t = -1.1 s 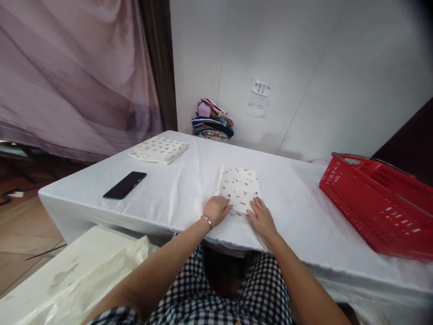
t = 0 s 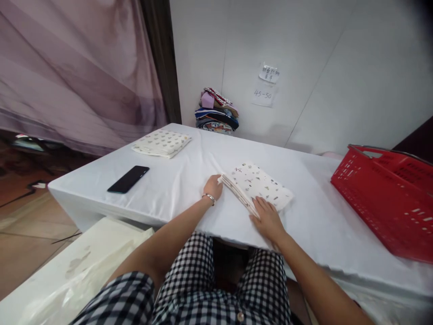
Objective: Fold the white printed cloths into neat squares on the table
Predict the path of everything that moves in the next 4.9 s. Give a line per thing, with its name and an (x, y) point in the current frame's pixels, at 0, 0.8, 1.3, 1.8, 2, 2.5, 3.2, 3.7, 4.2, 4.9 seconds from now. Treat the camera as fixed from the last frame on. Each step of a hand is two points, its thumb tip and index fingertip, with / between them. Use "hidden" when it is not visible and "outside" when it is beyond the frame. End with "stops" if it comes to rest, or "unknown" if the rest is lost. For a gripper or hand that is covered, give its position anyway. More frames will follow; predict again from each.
left hand: (221, 184)/(222, 176) (232, 194)/(233, 192) (232, 193)/(235, 189) (231, 195)/(234, 191) (231, 194)/(234, 190) (231, 194)/(233, 190) (231, 193)/(233, 188) (231, 192)/(234, 190) (231, 182)/(226, 181) (219, 192)/(215, 187)
right hand: (253, 215)/(252, 201) (276, 210)/(272, 199) (281, 210)/(278, 200) stops

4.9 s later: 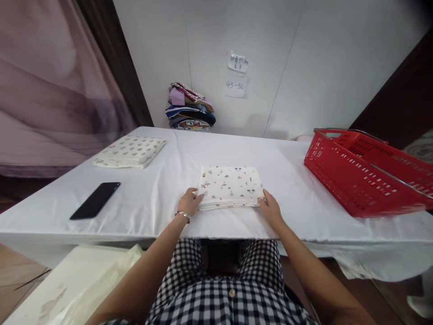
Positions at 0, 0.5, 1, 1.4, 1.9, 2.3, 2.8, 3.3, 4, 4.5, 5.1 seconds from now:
left hand: (202, 194)/(197, 191) (203, 193)/(197, 188) (213, 199)/(211, 191) (219, 192)/(214, 183) (219, 194)/(214, 184) (219, 188)/(213, 179) (218, 189)/(213, 180) (219, 179)/(212, 171) (217, 179)/(212, 171) (217, 179)/(211, 171) (217, 200)/(217, 188)
right hand: (260, 198)/(262, 187) (241, 208)/(239, 194) (245, 205)/(247, 193) (237, 197)/(237, 187) (245, 189)/(248, 181) (245, 189)/(247, 182) (238, 177)/(242, 170) (239, 177)/(242, 170) (220, 180)/(221, 173) (253, 181)/(253, 175) unknown

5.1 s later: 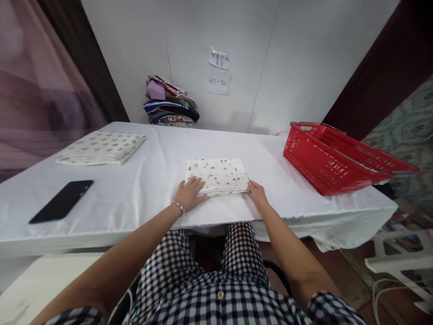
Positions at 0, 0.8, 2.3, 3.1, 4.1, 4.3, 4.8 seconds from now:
left hand: (204, 192)/(203, 180) (207, 186)/(209, 180) (207, 185)/(210, 182) (207, 186)/(209, 183) (182, 189)/(184, 181) (187, 189)/(190, 182) (184, 188)/(192, 180)

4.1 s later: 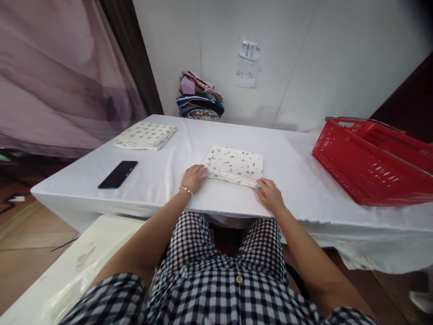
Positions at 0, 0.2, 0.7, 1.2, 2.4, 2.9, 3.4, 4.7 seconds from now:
white cloth with small assorted prints: (233, 165) (234, 165) (234, 164) (234, 163) (231, 173) (231, 176) (231, 176) (246, 172)
left hand: (204, 176)/(206, 169) (209, 177)/(212, 171) (206, 175)/(213, 169) (206, 173)/(216, 168) (210, 144)/(212, 148) (213, 154)/(209, 155) (213, 152)/(210, 154) (237, 193)/(232, 188)
right hand: (257, 189)/(255, 181) (257, 189)/(255, 180) (258, 187)/(253, 179) (255, 183)/(250, 177) (260, 152)/(258, 153) (254, 158)/(254, 158) (253, 156)/(255, 157) (266, 158)/(267, 151)

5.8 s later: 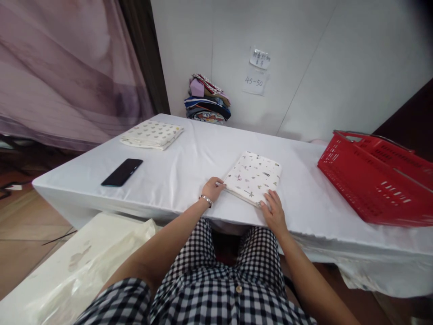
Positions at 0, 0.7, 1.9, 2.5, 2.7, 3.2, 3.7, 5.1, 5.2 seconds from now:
left hand: (225, 185)/(223, 185) (224, 185)/(226, 185) (226, 183)/(227, 176) (231, 180)/(226, 181) (232, 178)/(226, 181) (235, 174)/(229, 179) (236, 169)/(232, 172) (245, 156)/(239, 158) (243, 156)/(238, 159)

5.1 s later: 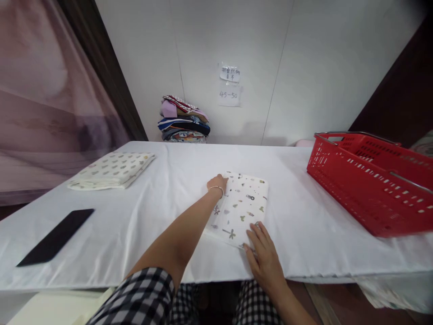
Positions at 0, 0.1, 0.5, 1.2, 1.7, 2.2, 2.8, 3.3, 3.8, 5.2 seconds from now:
left hand: (226, 178)/(220, 180) (225, 178)/(221, 181) (229, 177)/(223, 178) (226, 172)/(223, 176) (225, 171)/(221, 175) (235, 186)/(229, 177) (234, 184)/(228, 176) (220, 212)/(217, 199) stops
right hand: (248, 249)/(246, 231) (248, 249)/(245, 231) (247, 249)/(246, 231) (247, 250)/(245, 232) (248, 251)/(245, 232) (249, 251)/(245, 232) (249, 249)/(245, 232) (247, 248)/(245, 231) (217, 179)/(219, 174) (234, 244)/(233, 224)

